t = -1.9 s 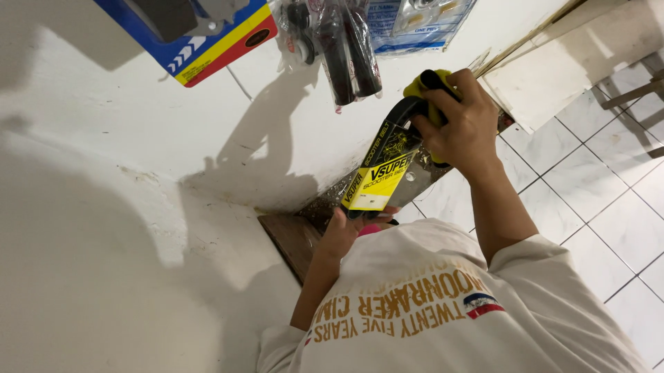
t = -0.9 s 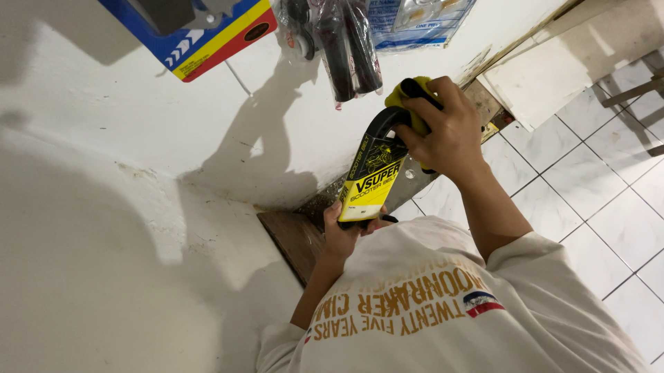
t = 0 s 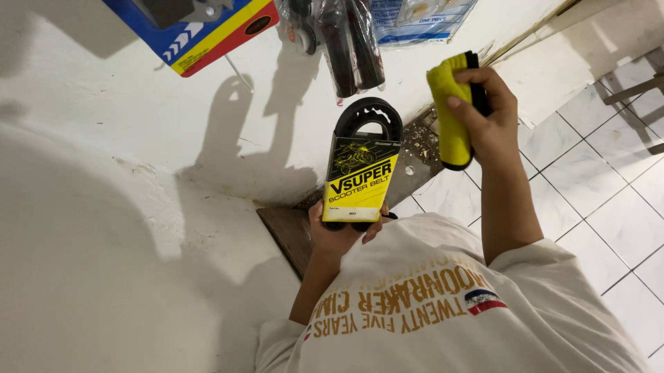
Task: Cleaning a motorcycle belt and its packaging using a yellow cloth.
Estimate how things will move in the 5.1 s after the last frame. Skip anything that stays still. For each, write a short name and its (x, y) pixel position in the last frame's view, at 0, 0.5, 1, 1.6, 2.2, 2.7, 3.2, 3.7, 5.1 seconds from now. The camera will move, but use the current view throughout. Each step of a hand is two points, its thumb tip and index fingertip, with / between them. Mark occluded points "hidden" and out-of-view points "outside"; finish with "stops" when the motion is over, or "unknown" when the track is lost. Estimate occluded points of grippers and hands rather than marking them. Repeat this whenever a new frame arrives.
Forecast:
black scooter belt in yellow-black sleeve: (362, 168) (358, 164) (367, 162) (394, 187) (409, 155) (412, 158) (409, 152) (383, 187) (393, 211)
yellow cloth with black trim: (452, 112) (429, 130) (405, 162) (362, 139) (391, 109) (391, 110) (393, 102) (376, 134) hidden
left hand: (316, 198)/(371, 187) (314, 195)/(369, 179) (312, 193)/(381, 183) (336, 185)/(398, 193) (399, 225)/(357, 176) (401, 229)/(358, 179) (383, 218)/(340, 173) (310, 192)/(332, 185) (404, 202)/(354, 163)
right hand: (448, 102)/(456, 82) (434, 113)/(426, 96) (420, 134)/(390, 128) (432, 211)/(381, 137) (443, 166)/(413, 134) (463, 169)/(415, 118) (449, 166)/(421, 132) (458, 209)/(392, 139) (413, 190)/(376, 193)

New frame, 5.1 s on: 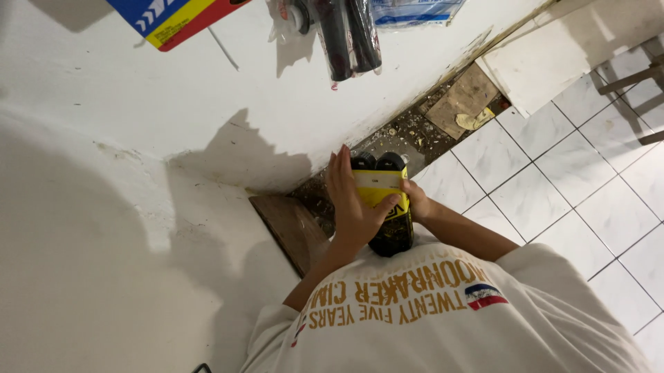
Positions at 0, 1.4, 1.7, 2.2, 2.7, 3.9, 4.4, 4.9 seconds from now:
black scooter belt in yellow-black sleeve: (386, 203) (394, 212) (394, 212) (395, 211) (392, 200) (357, 158) (357, 166) (353, 175)
yellow cloth with black trim: hidden hidden hidden hidden (346, 191) (412, 190) (415, 183) (412, 190)
left hand: (397, 194)/(346, 153) (409, 203)/(380, 176) (409, 205)/(381, 180) (412, 208)/(382, 183) (366, 194)/(336, 168) (262, 188)/(275, 151) (268, 201)/(317, 154) (267, 210)/(306, 174)
right hand: (406, 182)/(369, 184) (405, 187)/(374, 195) (408, 190)/(379, 200) (408, 192)/(383, 200) (420, 166)/(377, 179) (420, 145)/(414, 133) (412, 135)/(397, 107) (408, 140)/(392, 113)

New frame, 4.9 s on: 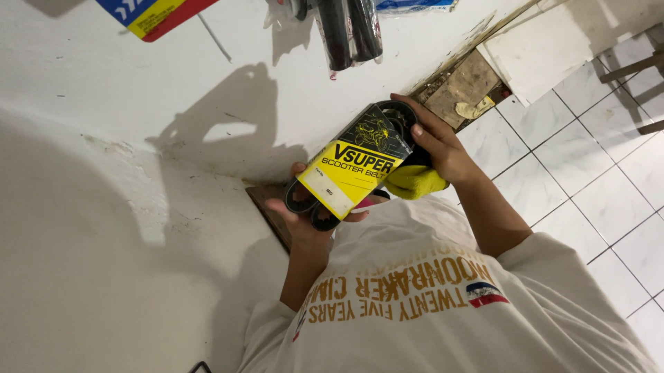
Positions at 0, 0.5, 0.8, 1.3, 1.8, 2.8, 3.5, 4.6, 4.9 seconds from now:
black scooter belt in yellow-black sleeve: (353, 164) (349, 162) (363, 148) (365, 149) (349, 140) (345, 143) (353, 151) (355, 158) (349, 158)
yellow cloth with black trim: (414, 180) (409, 181) (420, 167) (428, 153) (355, 163) (359, 159) (378, 121) (345, 132) (353, 129)
left hand: (264, 200)/(303, 162) (267, 196)/(297, 160) (293, 189)/(314, 142) (313, 172)/(373, 166) (328, 188)/(351, 169) (316, 182)/(350, 167) (326, 177)/(353, 165) (344, 183)/(349, 168) (324, 179)/(346, 166)
right hand: (411, 127)/(395, 99) (415, 122)/(394, 93) (416, 117)/(401, 104) (416, 106)/(401, 99) (360, 164)/(366, 136) (365, 180)/(369, 152) (368, 157)/(369, 127) (359, 154)/(351, 135) (365, 151)/(356, 128)

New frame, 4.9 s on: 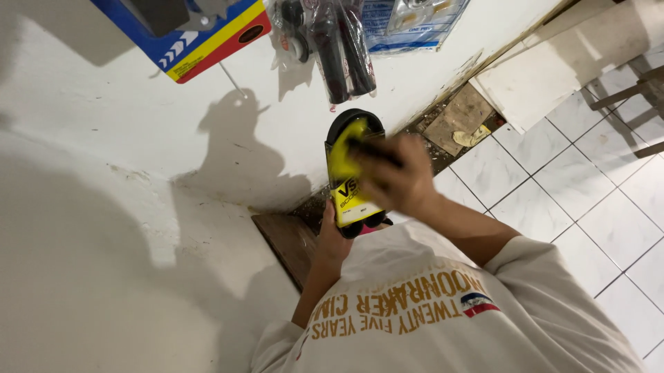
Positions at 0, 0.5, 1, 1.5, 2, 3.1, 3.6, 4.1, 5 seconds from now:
black scooter belt in yellow-black sleeve: (353, 181) (358, 185) (361, 173) (361, 162) (366, 173) (356, 163) (349, 165) (351, 167) (341, 162)
yellow cloth with black trim: (355, 153) (354, 152) (378, 113) (344, 171) (378, 122) (351, 192) (361, 178) (390, 134) (353, 216)
left hand: (329, 201)/(350, 189) (364, 211)/(358, 190) (332, 199)/(354, 188) (332, 196)/(353, 184) (338, 200)/(364, 192) (331, 199)/(354, 187) (326, 194)/(349, 179) stops
right hand: (366, 174)/(357, 152) (364, 170)/(363, 153) (376, 154)/(372, 130) (361, 181)/(351, 160) (380, 158)/(379, 136) (365, 201)/(358, 182) (368, 199)/(363, 180) (385, 175)/(382, 147) (371, 220)/(359, 218)

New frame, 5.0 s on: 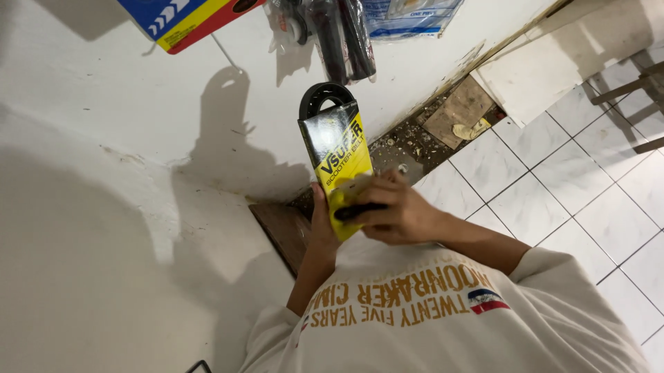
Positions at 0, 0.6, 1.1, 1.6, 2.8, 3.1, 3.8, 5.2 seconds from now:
black scooter belt in yellow-black sleeve: (337, 153) (330, 148) (308, 156) (327, 147) (331, 145) (352, 142) (356, 146) (354, 167)
yellow cloth with black trim: (350, 207) (350, 190) (403, 216) (385, 221) (391, 228) (397, 224) (444, 137) (436, 110)
left hand: (317, 187)/(348, 171) (310, 183)/(337, 167) (319, 187)/(339, 158) (334, 224)/(287, 164) (362, 219)/(347, 185) (362, 213)/(343, 174) (355, 207)/(344, 176) (312, 189)/(361, 175)
right hand: (368, 212)/(356, 209) (371, 205)/(359, 199) (383, 202)/(375, 199) (369, 188)/(354, 184) (377, 200)/(363, 190) (379, 200)/(366, 182) (450, 116)/(444, 87) (435, 81)/(437, 57)

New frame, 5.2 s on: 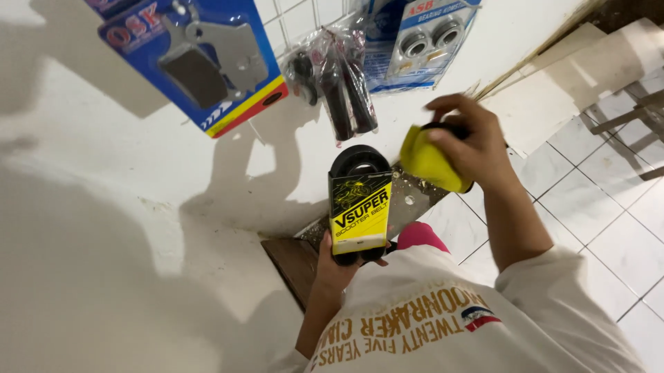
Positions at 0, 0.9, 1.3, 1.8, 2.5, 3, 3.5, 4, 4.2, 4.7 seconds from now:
black scooter belt in yellow-black sleeve: (360, 207) (350, 201) (352, 203) (354, 193) (359, 203) (362, 191) (361, 194) (366, 196) (370, 199) (372, 199)
yellow cloth with black trim: (432, 159) (369, 171) (367, 171) (342, 226) (355, 191) (348, 216) (365, 227) hidden hidden hidden
left hand: (321, 229)/(367, 214) (328, 225)/(351, 212) (327, 229)/(355, 217) (327, 226)/(347, 209) (340, 228)/(361, 220) (336, 235)/(357, 221) (333, 230)/(355, 214) (331, 229)/(353, 217) (337, 232)/(359, 220) (338, 229)/(364, 214)
right hand: (429, 135)/(430, 113) (374, 201)/(376, 170) (374, 196)/(385, 179) (356, 247)/(346, 230) (366, 217)/(359, 198) (359, 242)/(355, 218) (380, 227)/(366, 213) (423, 279)/(398, 283) (423, 271)/(402, 269) (443, 267)/(434, 260)

